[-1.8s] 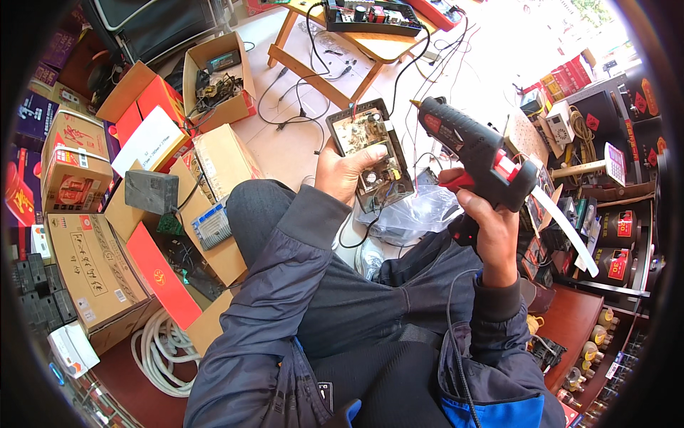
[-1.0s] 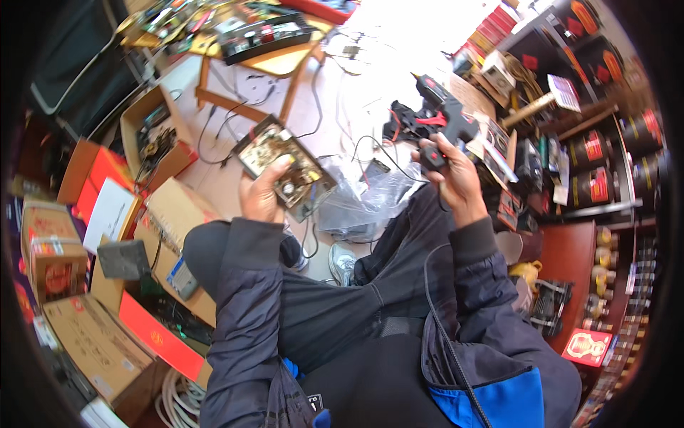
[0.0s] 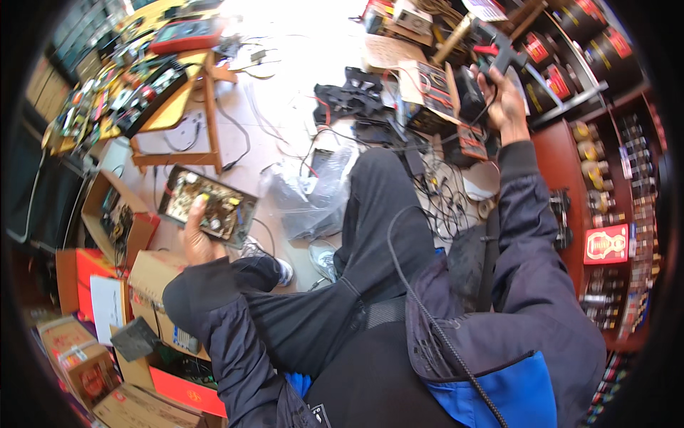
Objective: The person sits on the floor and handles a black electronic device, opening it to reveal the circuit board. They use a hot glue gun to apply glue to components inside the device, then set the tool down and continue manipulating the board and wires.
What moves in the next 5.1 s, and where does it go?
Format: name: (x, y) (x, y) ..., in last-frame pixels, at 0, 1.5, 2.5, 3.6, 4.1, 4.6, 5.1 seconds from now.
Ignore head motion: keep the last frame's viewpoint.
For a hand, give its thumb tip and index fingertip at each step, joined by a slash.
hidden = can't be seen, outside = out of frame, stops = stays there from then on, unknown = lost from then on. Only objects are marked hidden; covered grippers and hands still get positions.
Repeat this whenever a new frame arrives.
open black device with circuit board: (208, 205) (127, 251) (124, 252) hidden (284, 196) (269, 196) (285, 212)
black and red hot glue gun: (496, 51) (226, 188) (205, 206) stops
left hand: (199, 201)/(198, 190) (101, 261)/(103, 248) (103, 259)/(104, 246) unknown
right hand: (492, 70)/(488, 64) (236, 203)/(238, 205) (247, 199)/(245, 184) (289, 181)/(270, 156) (335, 165)/(321, 148) (319, 168)/(312, 161) (333, 200)/(331, 196)

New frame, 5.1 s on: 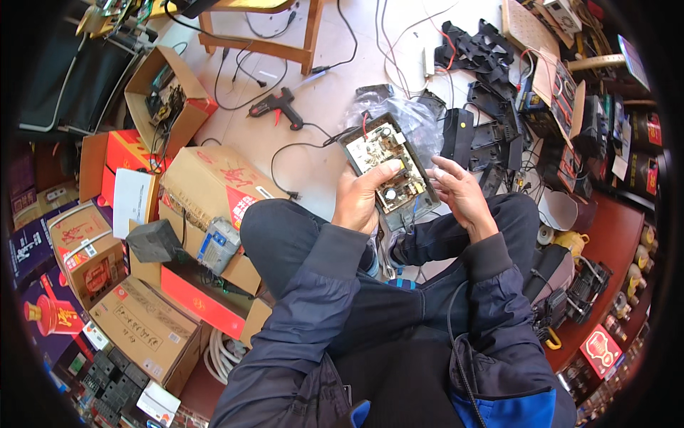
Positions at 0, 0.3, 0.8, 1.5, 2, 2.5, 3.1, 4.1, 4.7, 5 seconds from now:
open black device with circuit board: (389, 169) (398, 164) (391, 160) (352, 166) (363, 170) (373, 171) (376, 171) stops
left hand: (392, 163)/(393, 145) (397, 160)/(398, 142) (388, 153)/(389, 138) (352, 160)/(342, 139) (360, 154)/(349, 135) (372, 158)/(362, 138) (380, 161)/(369, 141) (382, 164)/(372, 144) (378, 164)/(367, 143) (378, 163)/(364, 140)
right hand: (438, 169)/(433, 159) (455, 174)/(449, 161) (459, 199)/(450, 186) (401, 229)/(392, 210) (396, 233)/(393, 231) (392, 226)/(395, 230) (392, 223)/(397, 228) (395, 228)/(398, 226) (401, 231)/(402, 230) (404, 231)/(406, 231)

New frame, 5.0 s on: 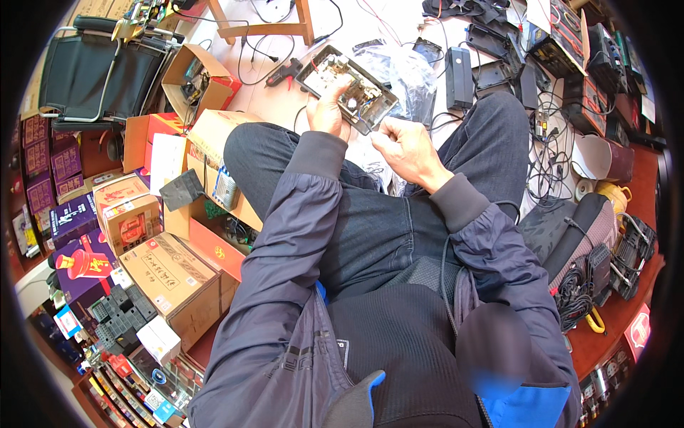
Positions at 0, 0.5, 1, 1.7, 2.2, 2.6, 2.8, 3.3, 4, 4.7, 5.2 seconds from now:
open black device with circuit board: (347, 88) (348, 88) (350, 89) (345, 87) (346, 87) (348, 86) (348, 86) (347, 88) (348, 88) (345, 88) (283, 75)
left hand: (347, 83)/(335, 69) (342, 83)/(343, 75) (348, 81)/(340, 72) (344, 79)/(336, 68) (345, 79)/(335, 68) (348, 80)/(337, 68) (348, 81)/(338, 68) (350, 82)/(337, 68) (346, 82)/(340, 69) (339, 82)/(334, 71) (264, 67)/(271, 57)
right hand: (377, 138)/(384, 143) (375, 151)/(386, 146) (380, 146)/(389, 142) (379, 136)/(381, 135) (375, 135)/(383, 138) (369, 134)/(377, 134) (372, 135)/(373, 129) (377, 138)/(380, 131) (377, 136)/(386, 130) (375, 138)/(394, 125) (371, 161)/(381, 115)

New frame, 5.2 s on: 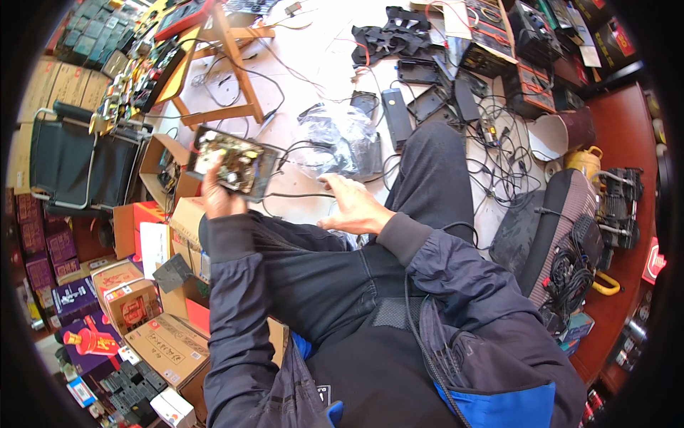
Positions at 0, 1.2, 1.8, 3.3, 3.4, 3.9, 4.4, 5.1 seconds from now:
open black device with circuit board: (233, 164) (184, 176) (173, 191) (169, 191) (168, 190) (176, 182) (180, 179) (177, 186)
left hand: (216, 160)/(220, 149) (167, 173)/(171, 164) (157, 190)/(161, 181) (154, 190)/(156, 182) (154, 189)/(156, 182) (159, 184)/(161, 176) (165, 178)/(167, 171) (163, 181)/(167, 171)
right hand: (322, 222)/(323, 178) (330, 197)/(343, 164) (358, 168)/(361, 155) (358, 173)/(360, 161) (358, 172)/(361, 160) (364, 168)/(365, 155) (370, 166)/(370, 154) (370, 168)/(368, 153)

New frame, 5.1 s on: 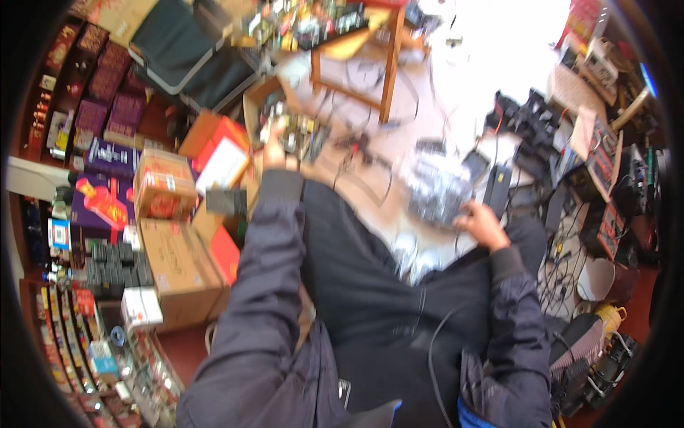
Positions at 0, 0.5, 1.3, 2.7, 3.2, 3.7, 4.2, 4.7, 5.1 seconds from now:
open black device with circuit board: (291, 134) (297, 135) (282, 135) (277, 128) (269, 148) (270, 153) (261, 155) (260, 154) (254, 159)
white power strip: (481, 126) (481, 126) (481, 126) (481, 126) (434, 98) (449, 111) (461, 130) (446, 120) (454, 133)
black plug with cord: hidden hidden hidden (456, 116) (444, 108) (461, 116) (473, 132) (456, 126) (467, 137)
left hand: (281, 121)/(289, 115) (284, 125)/(289, 121) (268, 125)/(275, 118) (256, 117)/(278, 116) (253, 138)/(270, 135) (257, 146)/(264, 138) (254, 149)/(259, 141) (257, 148)/(262, 142) (259, 155)/(265, 153)
right hand: (458, 222)/(463, 209) (453, 222)/(461, 211) (455, 225)/(462, 213) (466, 124)/(467, 124) (453, 109)/(458, 108) (472, 115)/(472, 117) (482, 133)/(483, 131) (457, 133)/(459, 126) (467, 141)/(470, 137)

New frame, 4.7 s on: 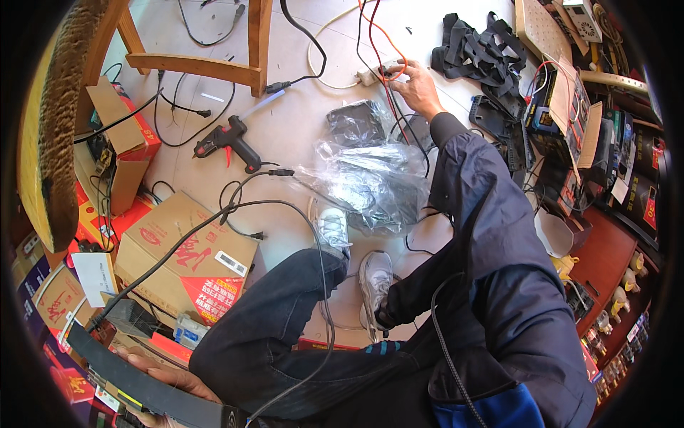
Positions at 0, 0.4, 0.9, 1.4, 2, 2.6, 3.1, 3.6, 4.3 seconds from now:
open black device with circuit board: (150, 387) (149, 388) (154, 366) (156, 365) (154, 365) (163, 363) (176, 350) (173, 331) (228, 306)
white power strip: (377, 74) (393, 94) (388, 100) stops
black plug with cord: (385, 71) (406, 89) (395, 93) (399, 91) (396, 96) (393, 102) (393, 102) (393, 102) hidden
thin orange-red wire: (398, 50) (398, 50) (398, 50) (398, 50) (398, 50) (398, 50) (419, 48) (447, 12) (447, 12)
left hand: (145, 395)/(122, 340) (149, 385)/(134, 336) (139, 380)/(130, 337) (135, 380)/(124, 329) (132, 390)/(121, 333) (139, 387)/(123, 326) (145, 378)/(135, 321) (149, 348)/(140, 300) (206, 319)/(190, 276)
right hand: (388, 84)/(391, 70) (406, 96)/(410, 88) (393, 94)/(396, 90) (395, 96)/(396, 96) (393, 93)/(401, 89) (408, 95)/(416, 81) (435, 71)/(435, 63) (460, 102)/(451, 78) (497, 222)/(490, 196)

